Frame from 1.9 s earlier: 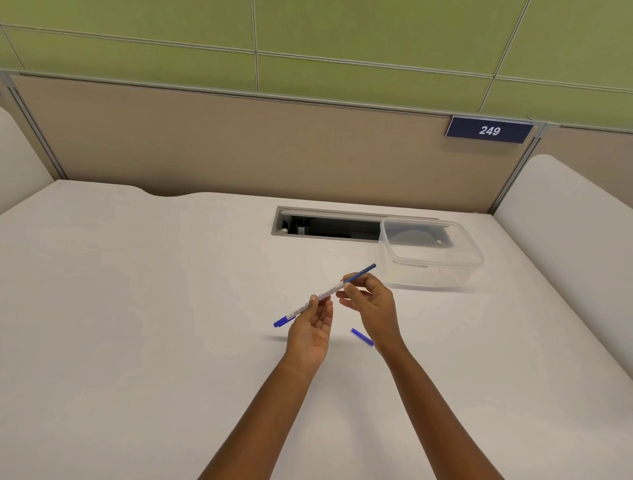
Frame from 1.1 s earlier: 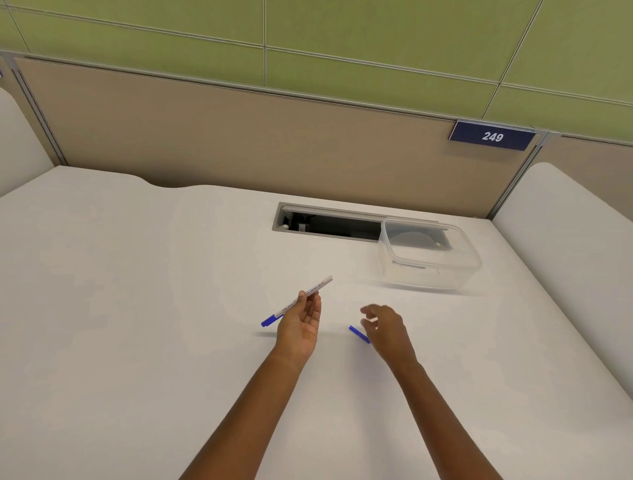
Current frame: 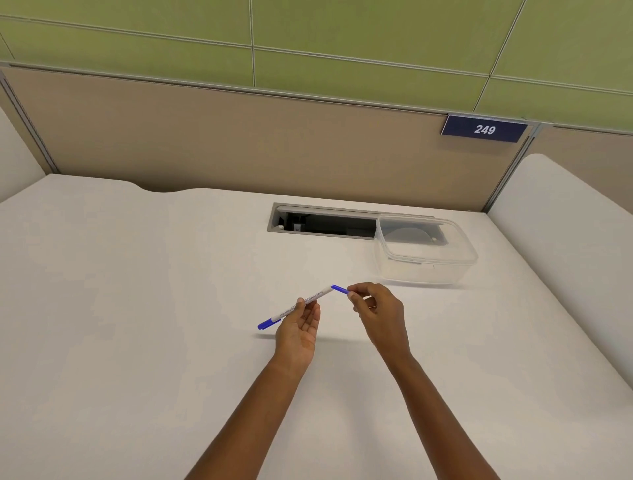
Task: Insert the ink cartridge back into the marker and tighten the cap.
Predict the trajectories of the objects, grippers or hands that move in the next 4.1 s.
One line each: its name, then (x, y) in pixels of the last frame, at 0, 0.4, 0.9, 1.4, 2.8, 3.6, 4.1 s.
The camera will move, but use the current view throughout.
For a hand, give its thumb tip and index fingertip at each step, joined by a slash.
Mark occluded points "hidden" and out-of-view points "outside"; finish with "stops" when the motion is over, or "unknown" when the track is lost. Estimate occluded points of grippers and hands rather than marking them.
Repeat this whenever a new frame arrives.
white marker with blue cap: (296, 308) (293, 307) (293, 297) (292, 294) (293, 291) stops
left hand: (303, 300)/(310, 301) (302, 300)/(307, 300) (304, 293)/(307, 292) (303, 290)/(305, 290) (305, 287)/(307, 287) stops
right hand: (353, 292)/(349, 290) (355, 294)/(349, 290) (346, 295)/(345, 284) (348, 292)/(345, 290) (350, 298)/(343, 301) (348, 297)/(347, 312) (347, 302)/(343, 307)

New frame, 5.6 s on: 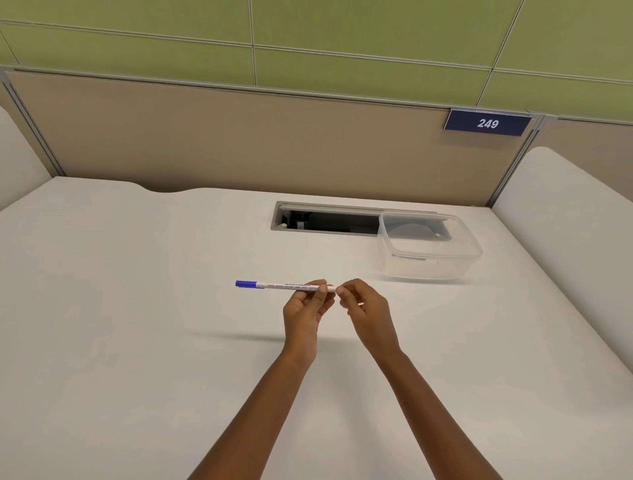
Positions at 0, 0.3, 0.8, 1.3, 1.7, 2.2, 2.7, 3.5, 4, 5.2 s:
right hand: (340, 288)/(335, 296) (341, 293)/(336, 284) (345, 288)/(337, 286) (339, 289)/(333, 298) (339, 295)/(338, 303) (339, 288)/(354, 307) (335, 291)/(334, 293) (341, 288)/(345, 310) (341, 300)/(339, 297) (340, 299)/(342, 311)

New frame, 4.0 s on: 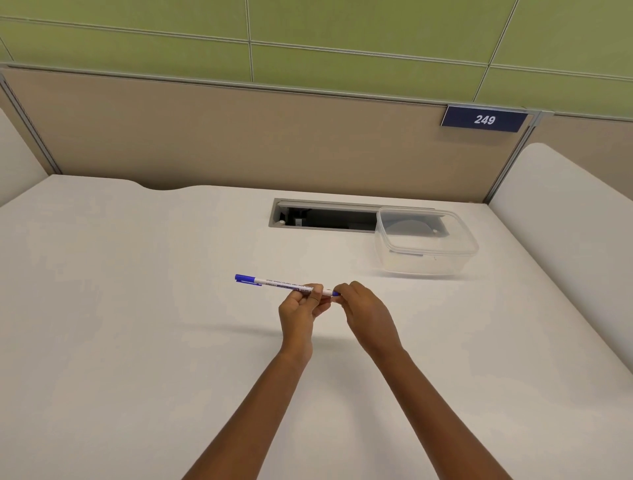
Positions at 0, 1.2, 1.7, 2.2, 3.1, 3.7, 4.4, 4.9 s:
white marker with blue cap: (286, 285) (290, 281) (291, 278) (292, 284) (297, 283) (297, 288) (318, 299) (324, 296)
small blue end plug: (336, 293) hidden hidden (339, 294) hidden hidden (331, 347) (332, 334)
left hand: (319, 287)/(322, 286) (322, 286)/(327, 287) (327, 284)/(330, 285) (322, 286)/(327, 287) (333, 296)/(335, 299) (329, 307)/(331, 310) (329, 325)/(336, 332) (287, 308)/(275, 286)
right hand: (338, 295)/(337, 293) (338, 294)/(340, 306) (339, 284)/(339, 305) (340, 292)/(341, 295) (342, 308)/(341, 324) (333, 319)/(337, 337) (317, 292)/(315, 296) (322, 290)/(327, 290)

